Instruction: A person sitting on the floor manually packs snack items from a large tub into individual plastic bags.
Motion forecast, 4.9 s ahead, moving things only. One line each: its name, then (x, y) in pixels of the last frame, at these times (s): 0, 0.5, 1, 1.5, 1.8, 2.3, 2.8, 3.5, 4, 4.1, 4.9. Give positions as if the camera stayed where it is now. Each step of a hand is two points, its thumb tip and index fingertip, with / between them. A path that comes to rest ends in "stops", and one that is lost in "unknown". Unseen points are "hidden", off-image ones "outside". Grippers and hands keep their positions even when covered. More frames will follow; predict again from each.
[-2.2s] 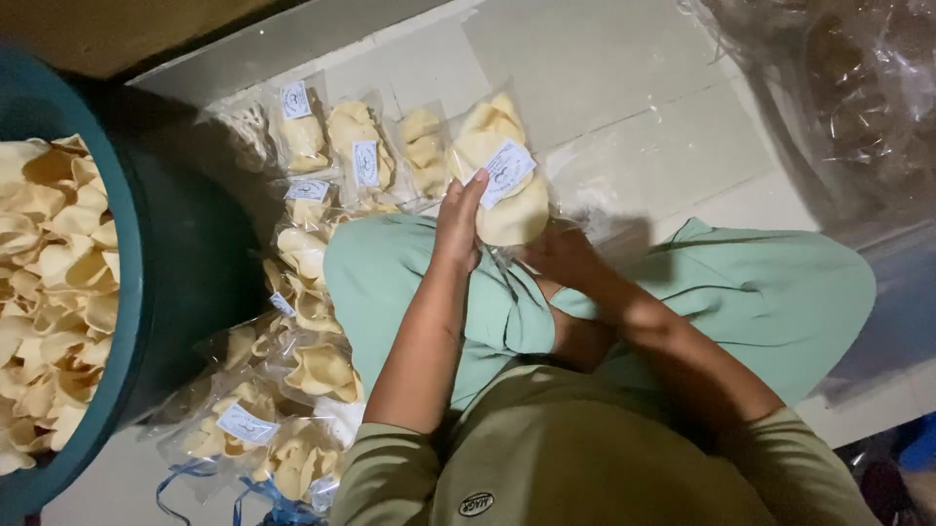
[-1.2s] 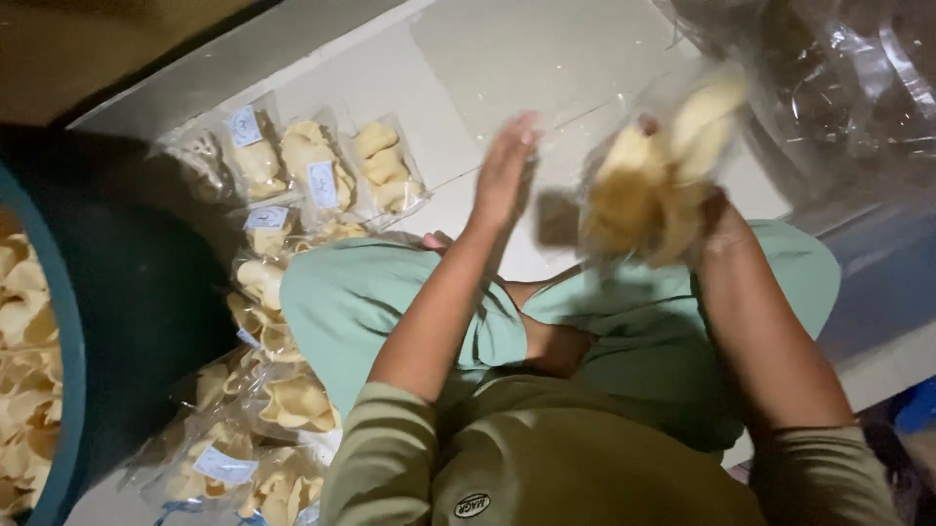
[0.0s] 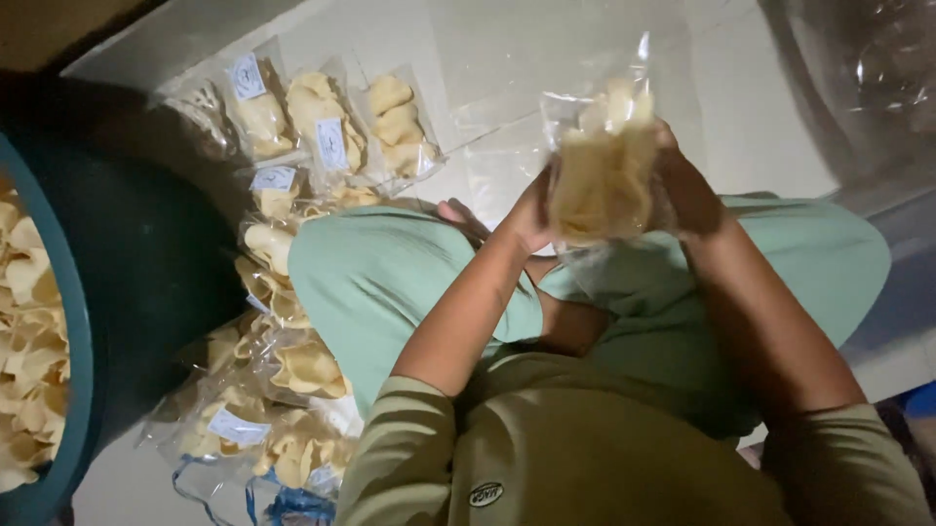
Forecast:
bunch of labeled cracker packets: (603, 175) (581, 176) (697, 133) (666, 128) (586, 184) (605, 177) (607, 172) (622, 150) (633, 157) (626, 162) (649, 141)
large clear plastic bag: (548, 95) (548, 95) (548, 95) (552, 78) (578, 91) (582, 70) (578, 63) (580, 65) (569, 70) stops
left hand: (579, 162)/(591, 150) (591, 162)/(543, 133) (556, 210)/(541, 186) (553, 139)/(547, 141) (538, 107)/(537, 115) (568, 132)/(563, 128) (608, 140)/(600, 121) (573, 114)/(575, 97) (618, 215)/(609, 200) (609, 209)/(606, 212) (585, 128)/(595, 131)
right hand: (616, 178)/(622, 120) (581, 208)/(617, 143) (762, 124)/(704, 121) (663, 154)/(711, 93) (607, 224)/(595, 199) (598, 203)/(621, 147) (614, 169)/(634, 145) (642, 165)/(653, 143) (660, 149)/(677, 124) (664, 147)/(675, 123) (633, 211)/(641, 178)

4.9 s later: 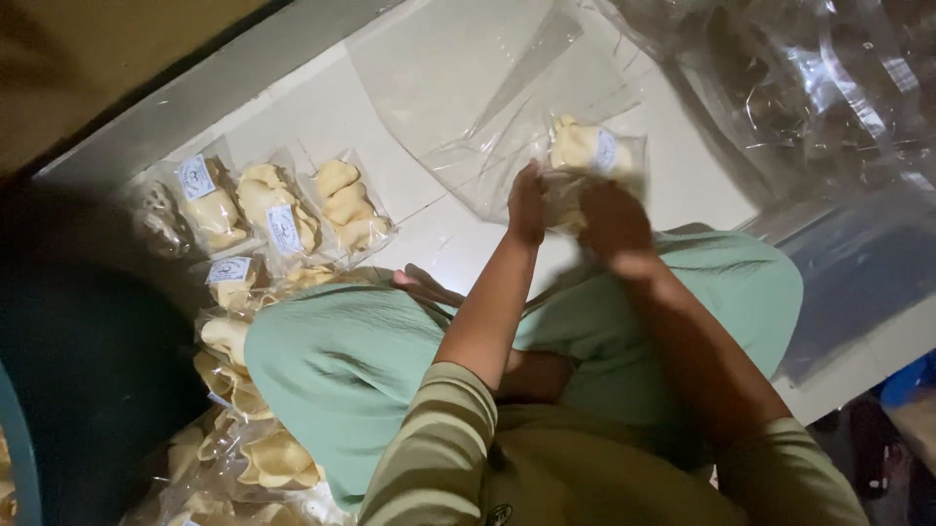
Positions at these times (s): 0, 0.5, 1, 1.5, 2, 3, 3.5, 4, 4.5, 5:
bunch of labeled cracker packets: (588, 164) (605, 169) (585, 176) (571, 177) (577, 168) (565, 143) (573, 136) (557, 180) (545, 171) (564, 166)
large clear plastic bag: (500, 105) (507, 112) (508, 112) (513, 108) (517, 107) (532, 116) (544, 129) (522, 152) (532, 134) (555, 130)
left hand: (526, 159)/(538, 160) (576, 175)/(564, 168) (559, 178)/(549, 166) (529, 132)/(552, 154) (543, 126)/(550, 116) (578, 171)/(578, 136) (583, 211)/(522, 159) (572, 207)/(561, 192) (616, 181)/(620, 176) (533, 229)/(464, 185)
right hand: (584, 230)/(586, 198) (598, 196)/(601, 190) (586, 206)/(595, 140) (570, 187)/(584, 157) (565, 182)/(609, 134) (577, 176)/(596, 146) (578, 161)/(605, 102) (547, 202)/(585, 162) (552, 191)/(589, 153) (573, 163)/(586, 129)

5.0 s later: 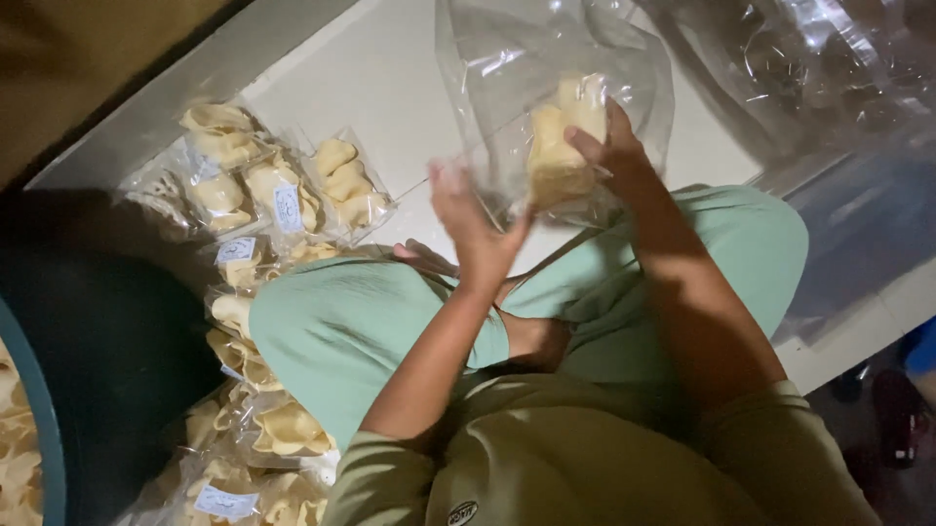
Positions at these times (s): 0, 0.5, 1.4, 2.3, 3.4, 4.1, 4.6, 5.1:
bunch of labeled cracker packets: (566, 139) (578, 130) (536, 140) (542, 138) (548, 96) (523, 71) (556, 54) (566, 55)
large clear plastic bag: (553, 99) (558, 90) (522, 97) (530, 99) (522, 91) (540, 122) (567, 118) (591, 153)
left hand: (533, 204)/(460, 161) (522, 211)/(523, 179) (508, 229)/(481, 193) (522, 217)/(499, 173) (559, 236)/(562, 197) (587, 290)/(552, 241) (609, 210)/(652, 159) (514, 230)/(489, 204)
right hand: (574, 135)/(588, 99) (590, 118)/(586, 96) (548, 138)/(558, 137) (557, 156)/(561, 156) (540, 136)/(573, 131) (539, 110)/(558, 90) (568, 95)/(587, 79) (577, 95)/(602, 74)

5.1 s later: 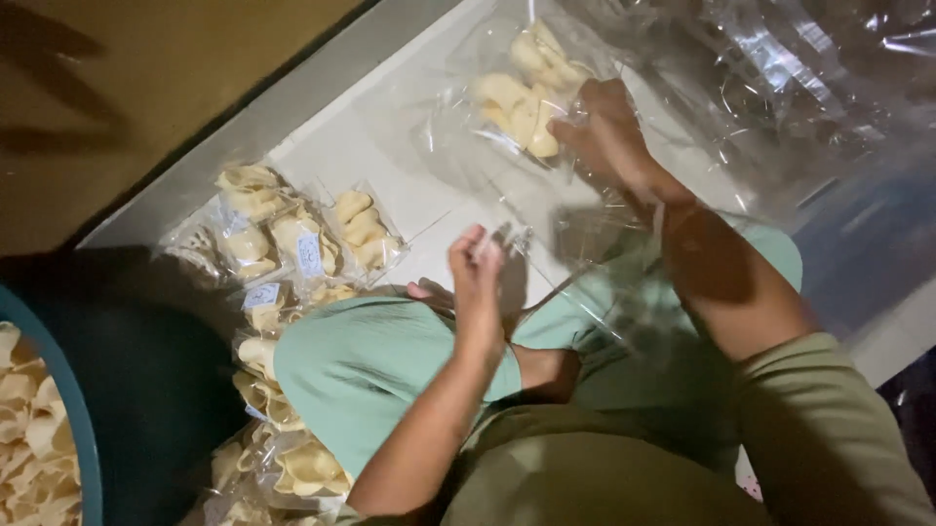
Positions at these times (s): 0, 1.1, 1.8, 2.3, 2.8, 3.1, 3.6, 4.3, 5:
bunch of labeled cracker packets: (529, 92) (492, 165) (482, 142) (524, 96) (532, 108) stops
large clear plastic bag: (563, 175) (542, 232) (528, 212) (517, 172) (494, 179) stops
labeled cracker packet: (364, 229) (364, 229) (364, 229) (364, 229) (364, 229) (346, 236) (334, 161) (506, 257) (568, 261)
labeled cracker packet: (304, 243) (304, 243) (304, 243) (304, 243) (304, 243) (304, 243) (304, 243) (304, 243) (323, 206)
left hand: (499, 250)/(479, 229) (498, 254)/(502, 267) (450, 254)/(416, 241) (446, 192)/(405, 171) (422, 172)/(403, 159) (392, 214)/(344, 206) (347, 168)/(267, 139) (401, 201)/(388, 176) (338, 226)/(303, 182)
right hand: (557, 127)/(578, 107) (510, 191)/(510, 182) (509, 170)/(482, 154) (529, 136)/(524, 134) (585, 255)/(555, 233) (667, 326)/(643, 300) (592, 284)/(580, 258) (532, 275)/(529, 230) (594, 279)/(587, 277)

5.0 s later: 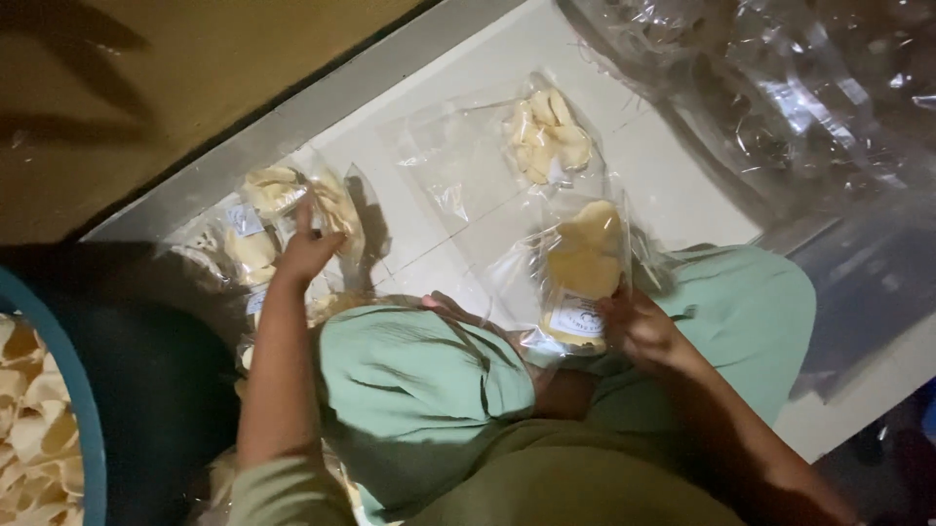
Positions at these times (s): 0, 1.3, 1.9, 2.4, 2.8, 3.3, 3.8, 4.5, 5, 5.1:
labeled cracker packet: (581, 275) (518, 289) (560, 279) (588, 294) (601, 316) (758, 275) (726, 280) (740, 269) (716, 270) (681, 279)
labeled cracker packet: (335, 216) (487, 282) (548, 317) (615, 315) (620, 345) (811, 295) (764, 311) (776, 305) (750, 301) (725, 306)
left hand: (349, 236)/(316, 192) (492, 286)/(451, 265) (530, 339)/(513, 298) (572, 349)/(540, 295) (615, 329)/(548, 263) (584, 347)/(615, 304) (600, 315)/(601, 279) (593, 323)/(600, 307) (564, 261)/(572, 239) (563, 241)/(572, 220)
right hand: (599, 295)/(592, 294) (531, 330)/(564, 255) (547, 375)/(574, 266) (622, 365)/(614, 300) (630, 383)/(639, 321) (796, 358)/(795, 299) (773, 376)/(802, 259) (776, 363)/(814, 250) (756, 361)/(787, 254) (721, 355)/(733, 267)

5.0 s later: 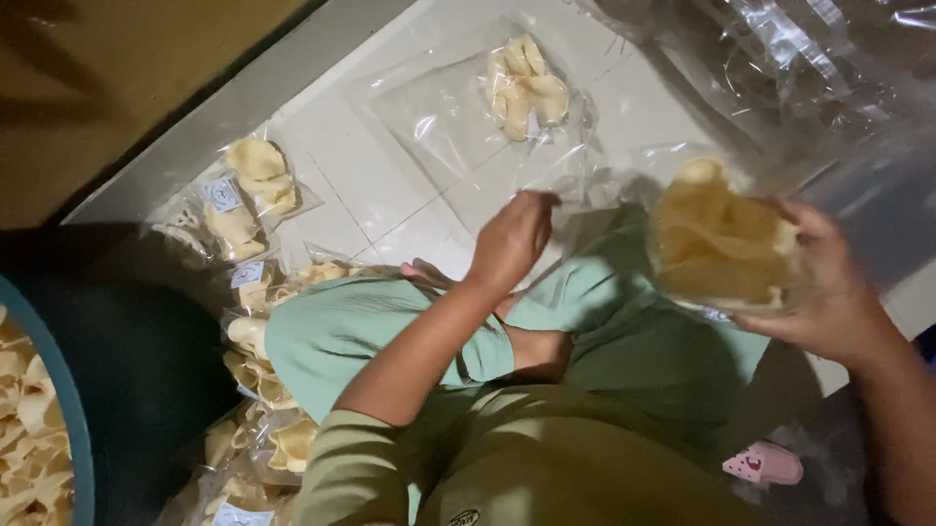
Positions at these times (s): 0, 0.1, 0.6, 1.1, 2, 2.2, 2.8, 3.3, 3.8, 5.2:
large clear plastic bag: (494, 153) (488, 148) (480, 133) (475, 127) (476, 127) (481, 132) (484, 153) (474, 134) (475, 129) (485, 128)
labeled cracker packet: (699, 226) (663, 236) (600, 201) (601, 194) (619, 288) (608, 212) (613, 185) (608, 203) (564, 213) (487, 171)
labeled cracker packet: (731, 256) (703, 261) (628, 216) (647, 220) (608, 249) (665, 199) (666, 179) (634, 222) (588, 227) (499, 195)
left hand: (547, 224)/(554, 201) (545, 204)/(553, 180) (525, 178)/(534, 164) (519, 154)/(525, 128) (509, 152)/(547, 113) (534, 182)/(551, 144) (577, 301)/(575, 287) (519, 198)/(526, 176) (526, 140)/(551, 128) (623, 233)/(617, 206)
right hand: (741, 319)/(773, 207) (704, 313)/(717, 222) (650, 252)/(639, 163) (644, 270)/(660, 180) (650, 291)/(625, 221) (687, 238)/(671, 211) (675, 214)/(674, 189) (623, 264)/(628, 190) (581, 256)/(594, 202) (519, 201)/(532, 165)

